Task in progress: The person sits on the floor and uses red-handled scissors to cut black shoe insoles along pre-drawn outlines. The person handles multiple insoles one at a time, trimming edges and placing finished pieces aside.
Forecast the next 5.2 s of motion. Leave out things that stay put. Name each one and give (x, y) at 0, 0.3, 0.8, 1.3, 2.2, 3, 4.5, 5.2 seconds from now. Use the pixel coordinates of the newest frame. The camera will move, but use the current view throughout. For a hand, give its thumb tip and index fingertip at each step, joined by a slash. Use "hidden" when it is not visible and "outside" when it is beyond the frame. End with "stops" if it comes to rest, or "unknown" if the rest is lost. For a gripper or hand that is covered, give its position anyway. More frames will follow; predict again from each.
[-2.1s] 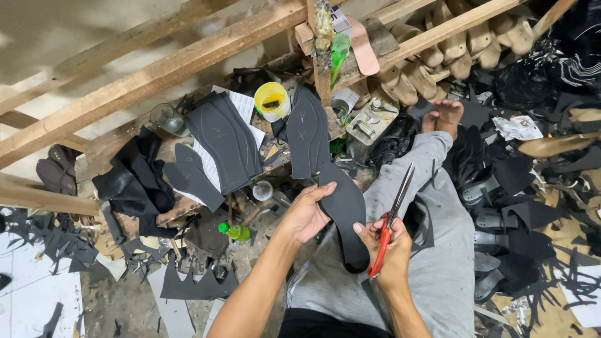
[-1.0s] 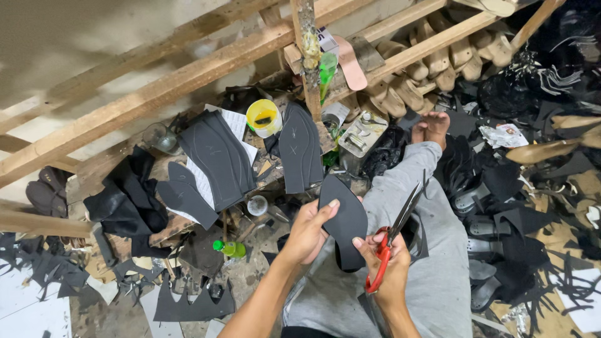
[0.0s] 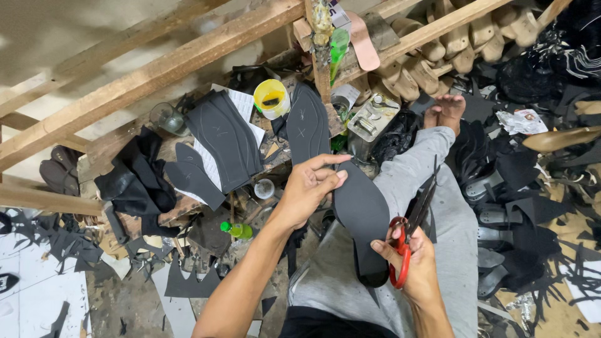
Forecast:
red-handled scissors: (409, 231) (411, 236) (417, 242) (420, 241) (413, 236) (425, 245) (432, 235) (439, 236)
trimmed black insole: (362, 219) (363, 221) (365, 223) (367, 225) (367, 211) (373, 213) (386, 207) (388, 207)
left hand: (344, 175)/(351, 158) (345, 180)/(352, 162) (341, 180)/(351, 163) (345, 179)/(354, 164) (340, 164)/(343, 153) (366, 198)/(355, 144) (388, 212)/(388, 205) (389, 220)/(390, 204)
right hand: (373, 246)/(393, 237) (374, 250)/(396, 239) (378, 254)/(405, 245) (379, 254)/(408, 243) (378, 254)/(399, 244) (383, 255)/(410, 249) (400, 245)/(413, 240) (398, 245)/(417, 242)

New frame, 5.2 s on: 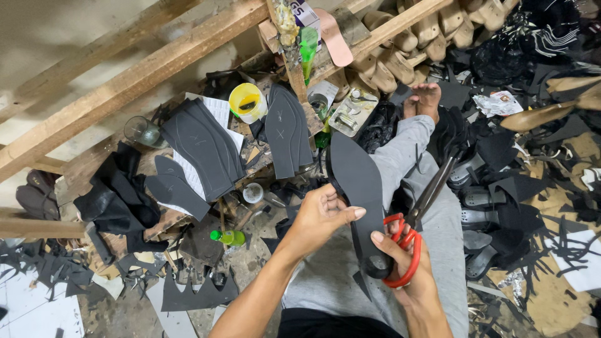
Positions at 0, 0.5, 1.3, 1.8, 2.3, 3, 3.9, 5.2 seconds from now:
red-handled scissors: (412, 223) (405, 237) (417, 228) (389, 234) (409, 225) (408, 232) (432, 220) (415, 249)
trimmed black insole: (362, 201) (352, 197) (353, 200) (349, 192) (359, 192) hidden (366, 191) (360, 188)
black pointed sandal: (358, 207) (361, 202) (360, 209) (351, 199) (373, 193) (360, 192) (384, 196) (378, 194)
left hand: (362, 213)/(362, 198) (354, 213)/(359, 202) (357, 215)/(357, 206) (357, 220)/(357, 199) (359, 216)/(361, 195) (355, 214)/(355, 206) (379, 230)/(379, 203) (352, 217)/(369, 211)
right hand: (375, 236)/(393, 231) (365, 240)/(392, 239) (378, 233)/(402, 227) (355, 241)/(381, 217) (377, 233)/(389, 226) (377, 229)/(391, 226) (397, 224)/(408, 224) (379, 240)/(394, 243)

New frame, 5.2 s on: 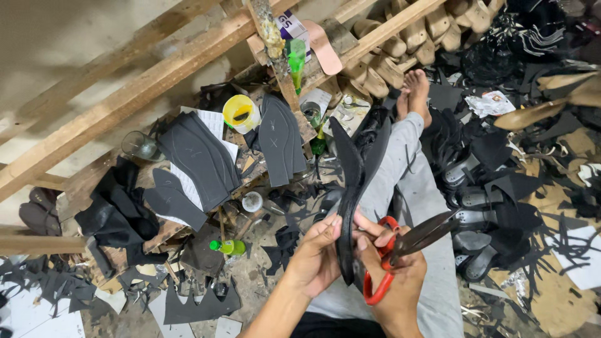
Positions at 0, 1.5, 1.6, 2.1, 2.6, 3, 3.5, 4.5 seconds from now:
red-handled scissors: (398, 250) (355, 225) (368, 213) (390, 212) (389, 262) (441, 291) (426, 246) hidden
trimmed black insole: (348, 192) (256, 197) (215, 197) (147, 193) stops
black pointed sandal: (362, 197) (331, 253) (333, 249) (353, 234) (357, 236) (420, 247) (395, 227) hidden
black sheet with insole outline: (197, 160) (197, 160) (197, 160) (197, 160) (197, 160) (197, 160) (197, 160) (182, 142)
left hand: (338, 221)/(355, 214) (244, 204)/(238, 213) (196, 199)/(197, 210) (347, 269)/(332, 230) (348, 271)/(346, 258) (334, 260)/(341, 247) (267, 168)/(249, 147) (177, 155)/(141, 153)
right hand: (364, 242)/(379, 244) (332, 225)/(342, 218) (346, 221)/(355, 212) (373, 200)/(363, 195) (358, 264)/(373, 252) (409, 286)/(430, 284) (396, 255)/(415, 241) (350, 148)/(360, 139)

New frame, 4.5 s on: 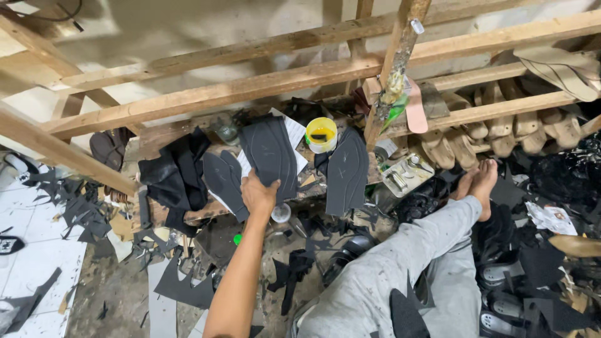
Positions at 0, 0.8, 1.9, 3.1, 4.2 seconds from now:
red-handled scissors: hidden (428, 326) (411, 322) outside (418, 337)
black sheet with insole outline: (270, 158) (343, 222) (354, 252) (405, 231) (407, 240)
left hand: (279, 178)/(249, 163) (378, 229)/(377, 211) (407, 270)/(399, 243) (416, 289)/(422, 263) (417, 300)/(422, 275)
right hand: (440, 241)/(452, 236) (398, 324)/(401, 314) (399, 314)/(394, 317) outside (403, 333)/outside

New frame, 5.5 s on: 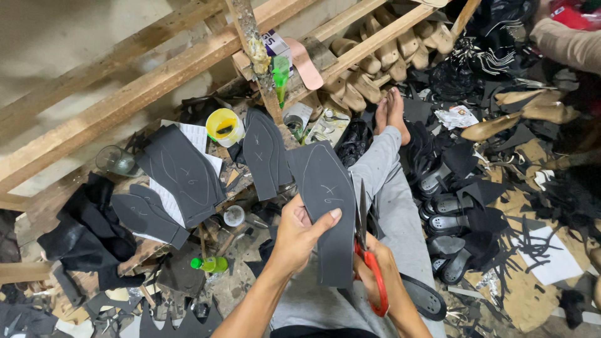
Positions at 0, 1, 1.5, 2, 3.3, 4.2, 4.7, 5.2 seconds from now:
black sheet with insole outline: (328, 208) (325, 214) (328, 220) (324, 230) (326, 251) (317, 251) (311, 251) (306, 190)
left hand: (338, 215)/(335, 197) (335, 219)/(332, 201) (339, 225)/(338, 205) (334, 205)/(334, 187) (344, 222)/(349, 206) (342, 230)/(353, 217) (338, 233)/(348, 224) (341, 215)/(336, 197)
right hand: (349, 250)/(343, 245) (349, 255)/(352, 260) (349, 247)/(348, 256) (345, 248)/(345, 252) (357, 245)/(357, 258) (361, 248)/(365, 261) (365, 254)/(375, 265) (355, 242)/(357, 257)

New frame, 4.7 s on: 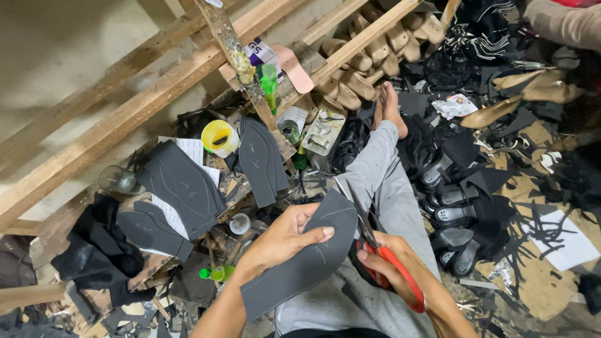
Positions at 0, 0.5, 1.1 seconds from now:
black sheet with insole outline: (306, 253) (299, 194) (289, 189)
left hand: (331, 234)/(342, 224) (335, 215)/(329, 198) (332, 205)/(331, 200)
right hand: (361, 253)/(372, 263) (351, 241)/(355, 256) (345, 238)/(350, 250)

